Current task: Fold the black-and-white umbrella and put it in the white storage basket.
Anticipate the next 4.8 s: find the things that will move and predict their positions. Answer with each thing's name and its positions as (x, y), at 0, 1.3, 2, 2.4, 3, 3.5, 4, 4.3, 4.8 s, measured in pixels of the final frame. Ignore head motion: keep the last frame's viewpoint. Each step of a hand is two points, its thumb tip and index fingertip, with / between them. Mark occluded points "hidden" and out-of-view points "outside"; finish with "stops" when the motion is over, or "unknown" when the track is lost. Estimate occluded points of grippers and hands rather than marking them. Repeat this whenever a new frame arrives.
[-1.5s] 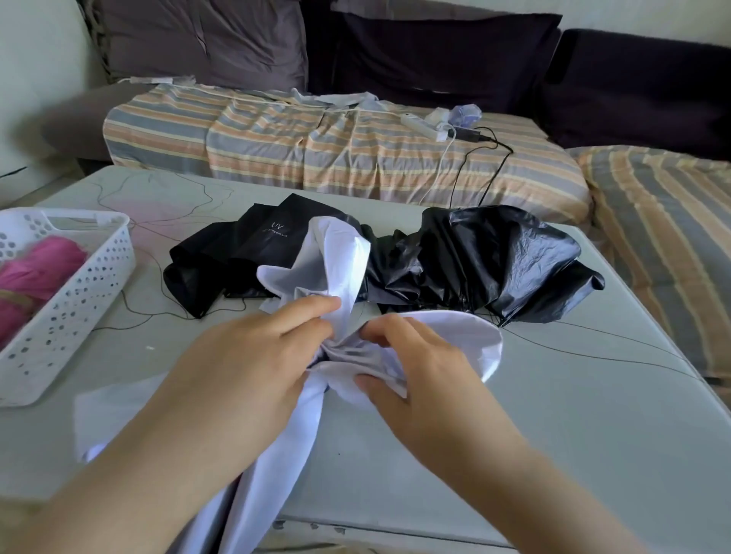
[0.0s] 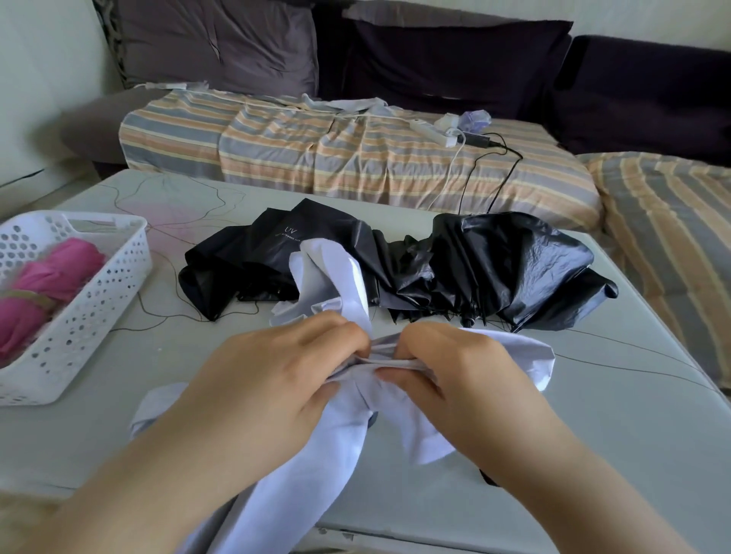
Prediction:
white folding umbrella with black lining: (348, 383) (332, 383) (335, 375) (334, 373) (337, 374) (333, 363) (321, 363) (326, 364) (339, 408)
left hand: (324, 400)/(351, 372) (347, 365)/(362, 338) (340, 361)/(337, 362) (327, 351)/(328, 360) (341, 352)/(341, 361) (325, 340)/(329, 343) (311, 333)/(315, 328) (323, 333)/(325, 334) (335, 373)/(340, 378)
right hand: (387, 363)/(416, 375) (350, 376)/(347, 357) (402, 395)/(420, 415) (420, 420)/(415, 401) (466, 378)/(464, 386) (455, 372)/(468, 371) (501, 364)/(529, 380) (471, 375)/(473, 309) (345, 403)/(401, 420)

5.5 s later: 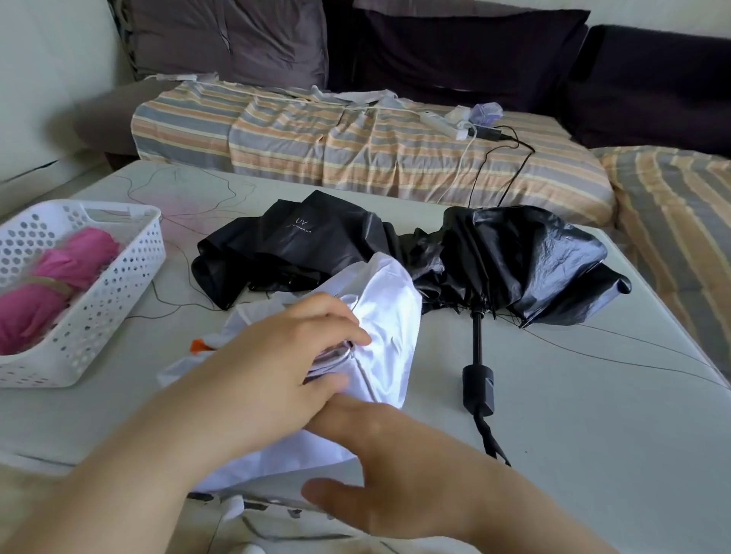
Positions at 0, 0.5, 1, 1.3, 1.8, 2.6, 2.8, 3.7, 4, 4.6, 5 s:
white folding umbrella with black lining: (348, 371) (356, 347) (336, 368) (335, 368) (336, 373) (336, 358) (337, 356) (349, 372) (357, 383) (359, 378) (366, 384)
left hand: (356, 377)/(382, 352) (314, 344)/(341, 378) (290, 382)/(364, 333) (302, 363)/(351, 324) (281, 378)/(358, 347) (294, 360)/(340, 330) (295, 361)/(344, 329) (316, 363)/(368, 311) (327, 388)/(381, 337) (317, 393)/(372, 348) (307, 426)/(394, 394)
right hand: (302, 477)/(263, 408) (394, 356)/(396, 309) (382, 375)/(402, 345) (381, 374)/(402, 378) (425, 358)/(434, 364) (509, 307)/(518, 312) (492, 336)/(498, 330) (475, 384)/(468, 377) (459, 340)/(434, 316) (430, 323)/(448, 265) (398, 309)/(391, 260)

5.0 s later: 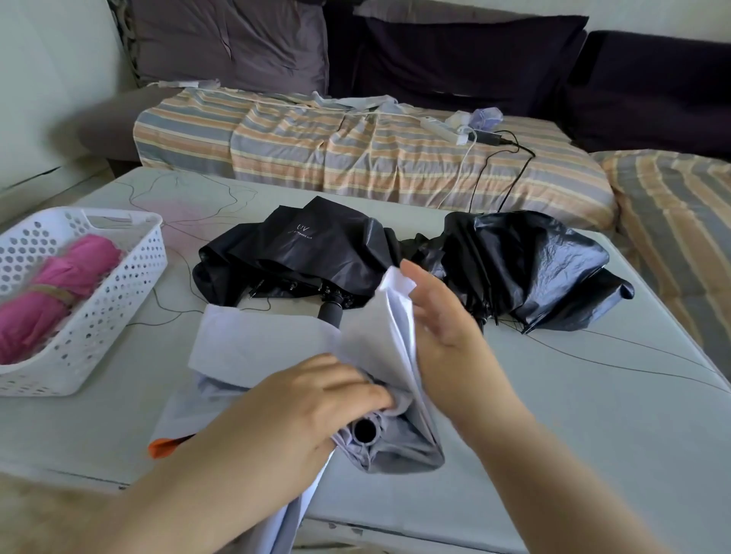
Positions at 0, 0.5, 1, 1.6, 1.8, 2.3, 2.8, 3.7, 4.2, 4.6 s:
white folding umbrella with black lining: (368, 394) (363, 391) (345, 403) (336, 385) (346, 382) (360, 398) (331, 400) (349, 400) (346, 360) (405, 309)
left hand: (309, 436)/(397, 404) (289, 445)/(375, 414) (281, 435)/(351, 398) (307, 380)/(354, 333) (309, 383)/(358, 335) (325, 377)/(355, 338) (333, 351)/(337, 347) (346, 377)/(377, 318) (262, 332)/(304, 283) (353, 333)/(330, 353)
right hand: (400, 317)/(393, 268) (424, 269)/(420, 250) (420, 261)/(420, 234) (387, 331)/(413, 255) (401, 385)/(415, 376) (397, 394)/(401, 405) (298, 439)/(322, 404) (345, 382)/(355, 343) (360, 344)/(364, 311) (438, 292)/(437, 283)

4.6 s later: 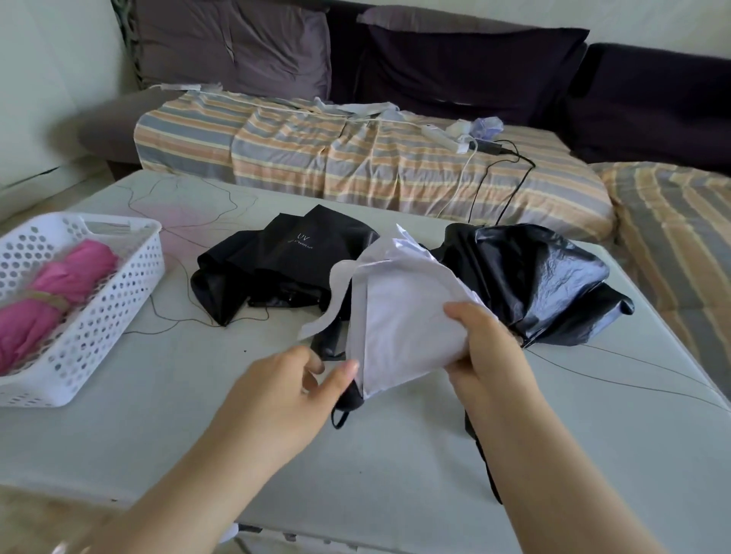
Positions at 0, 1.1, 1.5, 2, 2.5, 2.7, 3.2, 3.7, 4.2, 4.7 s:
white folding umbrella with black lining: (405, 326) (398, 330) (407, 339) (407, 332) (412, 356) (410, 354) (396, 334) (409, 364) (401, 331) (410, 344)
left hand: (353, 350)/(329, 370) (363, 346)/(345, 382) (394, 356)/(341, 398) (365, 345)/(319, 378) (400, 366)/(355, 403) (380, 358)/(351, 404) (377, 331)/(332, 369) (406, 364)/(405, 407) (376, 337)/(354, 371) (399, 348)/(348, 394)
right hand: (439, 308)/(438, 298) (444, 292)/(462, 317) (461, 292)/(471, 337) (466, 274)/(446, 293) (466, 302)/(456, 292) (456, 297)/(451, 285) (444, 298)/(431, 319) (457, 306)/(496, 311) (447, 294)/(435, 304) (449, 301)/(478, 329)

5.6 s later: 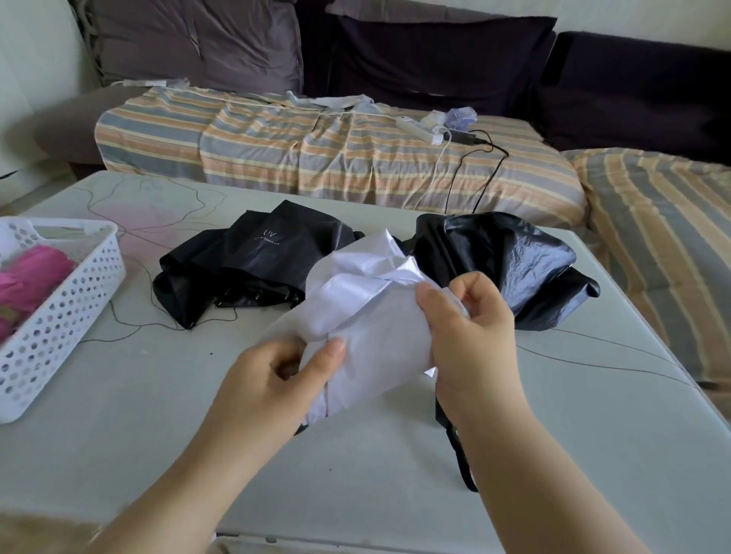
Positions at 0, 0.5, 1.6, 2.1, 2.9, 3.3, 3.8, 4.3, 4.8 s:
white folding umbrella with black lining: (371, 331) (366, 342) (371, 406) (333, 339) (350, 347) (374, 352) (380, 348) (374, 354) (373, 364)
left hand: (347, 334)/(300, 394) (347, 346)/(293, 388) (329, 394)/(269, 418) (303, 334)/(242, 381) (360, 364)/(324, 425) (363, 393)/(301, 427) (359, 368)/(295, 415) (376, 384)/(342, 400) (369, 388)/(333, 430)
right hand: (421, 291)/(458, 313) (411, 287)/(428, 287) (388, 331)/(382, 338) (357, 326)/(355, 354) (382, 287)/(399, 319) (405, 295)/(425, 327) (397, 293)/(427, 343) (387, 321)/(411, 293) (375, 340)/(388, 345)

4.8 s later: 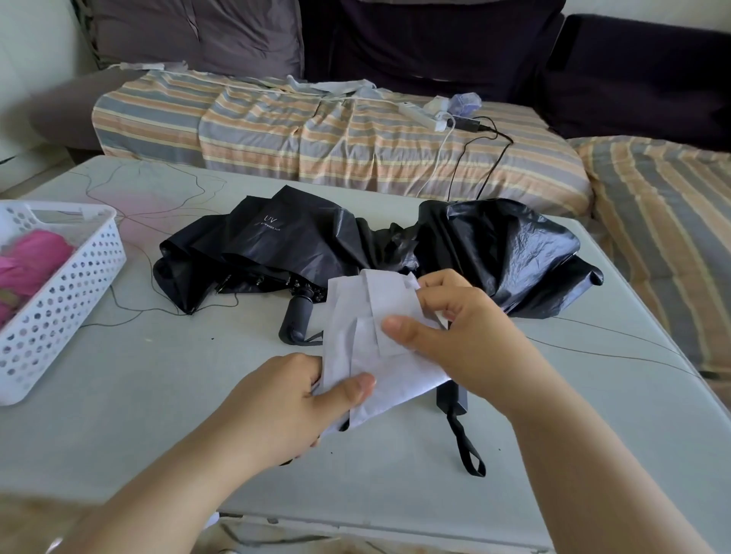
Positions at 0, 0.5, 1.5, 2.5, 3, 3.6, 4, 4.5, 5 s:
white folding umbrella with black lining: (375, 348) (374, 351) (365, 353) (358, 359) (372, 348) (389, 346) (375, 350) (360, 358) (309, 331)
left hand: (371, 371)/(334, 413) (394, 407)/(307, 403) (372, 292)/(384, 339) (357, 315)/(395, 373) (373, 331)/(373, 377) (403, 374)/(380, 372) (391, 383)/(397, 321) (363, 403)/(376, 368) (312, 380)/(330, 329)
right hand: (377, 324)/(389, 329) (384, 293)/(431, 329) (375, 299)/(373, 285) (360, 313)/(345, 293) (371, 312)/(388, 310) (383, 312)/(403, 309) (368, 321)/(378, 315) (352, 310)/(371, 316) (371, 327)/(372, 312)

